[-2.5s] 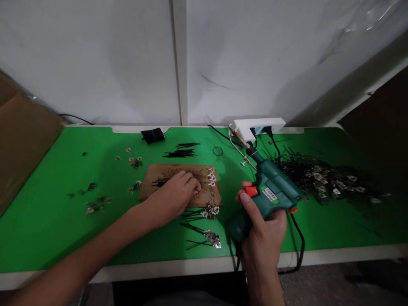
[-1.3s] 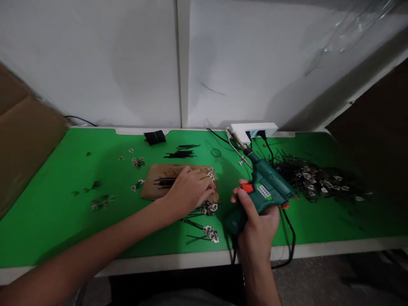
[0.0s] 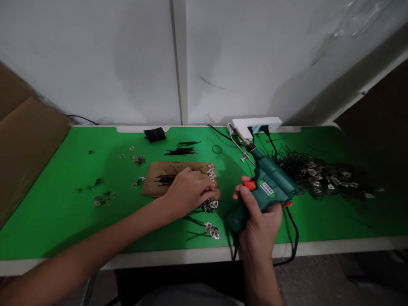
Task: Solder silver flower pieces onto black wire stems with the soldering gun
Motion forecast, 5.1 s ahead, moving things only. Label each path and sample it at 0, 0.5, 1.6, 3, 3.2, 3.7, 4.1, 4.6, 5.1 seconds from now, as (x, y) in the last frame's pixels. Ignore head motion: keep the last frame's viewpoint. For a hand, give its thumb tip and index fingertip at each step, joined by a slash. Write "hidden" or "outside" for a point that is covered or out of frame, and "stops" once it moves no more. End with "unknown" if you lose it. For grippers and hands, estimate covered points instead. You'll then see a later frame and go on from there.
green soldering gun: (265, 185) (263, 185) (264, 185) (263, 184) (263, 185) (272, 216) (277, 235) (280, 237) (275, 235)
left hand: (214, 194)/(208, 191) (191, 195)/(190, 191) (190, 188)/(197, 185) (211, 196)/(211, 199) (210, 194)/(209, 197) (209, 209)/(209, 202) (211, 214)/(208, 212) (217, 221)/(218, 207) (211, 202)/(208, 200)
right hand: (240, 185)/(249, 181) (240, 185)/(249, 182) (240, 184)/(249, 182) (240, 185)/(248, 182) (240, 185)/(249, 182) (250, 214)/(250, 211) (254, 234)/(254, 228) (257, 235)/(255, 226) (253, 235)/(254, 228)

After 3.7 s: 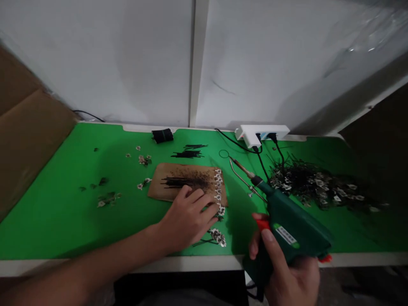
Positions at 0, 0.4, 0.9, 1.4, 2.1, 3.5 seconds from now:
green soldering gun: (286, 228) (289, 248) (293, 250) (288, 248) (291, 250) (264, 277)
left hand: (218, 216)/(217, 208) (220, 222)/(216, 218) (225, 229)/(226, 214) (220, 209)/(217, 206) (224, 205)/(218, 202) (206, 206)/(206, 208)
right hand: (263, 225)/(261, 220) (266, 245)/(264, 239) (269, 246)/(264, 237) (264, 247)/(264, 239) (268, 248)/(267, 240) (242, 278)/(244, 272)

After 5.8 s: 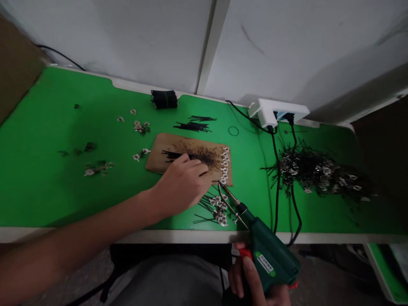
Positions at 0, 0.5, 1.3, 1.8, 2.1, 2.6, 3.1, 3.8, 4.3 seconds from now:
green soldering gun: (265, 250) (260, 251) (272, 266) (270, 246) (268, 243) (278, 257) (293, 255) (280, 237) (265, 221)
silver flower piece: (223, 181) (223, 181) (223, 181) (223, 181) (223, 181) (220, 187) (218, 187) (207, 175) (207, 175)
silver flower piece: hidden hidden hidden hidden hidden hidden (224, 177) (214, 168) (212, 166)
left hand: (210, 179)/(202, 185) (209, 179)/(203, 185) (208, 179)/(204, 185) (213, 190)/(205, 193) (211, 190)/(203, 193) (207, 189)/(202, 193) (209, 188)/(201, 190) (204, 165)/(200, 165) (196, 159)/(194, 164)
right hand: (245, 257)/(242, 257) (241, 251)/(237, 243) (248, 263)/(244, 248) (251, 246)/(246, 237) (248, 246)/(243, 238) (260, 258)/(255, 252) (275, 259)/(266, 251) (264, 240)/(256, 233) (250, 226)/(249, 223)

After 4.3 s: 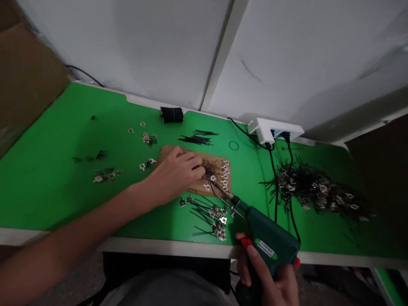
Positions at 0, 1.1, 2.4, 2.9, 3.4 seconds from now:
left hand: (198, 171)/(196, 175) (204, 178)/(195, 182) (202, 181)/(195, 188) stops

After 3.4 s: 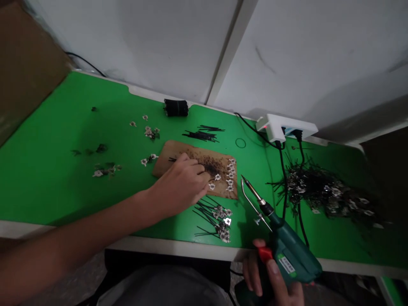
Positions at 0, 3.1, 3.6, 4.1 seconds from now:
left hand: (206, 180)/(200, 187) (220, 188)/(214, 194) stops

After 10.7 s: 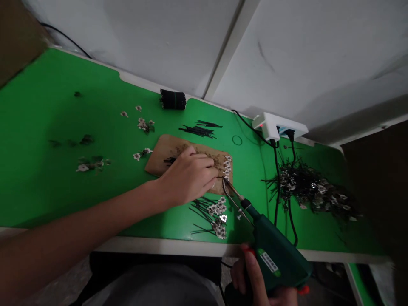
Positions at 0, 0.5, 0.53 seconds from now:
right hand: (242, 248)/(244, 251) (249, 251)/(246, 242) (250, 251)/(247, 243)

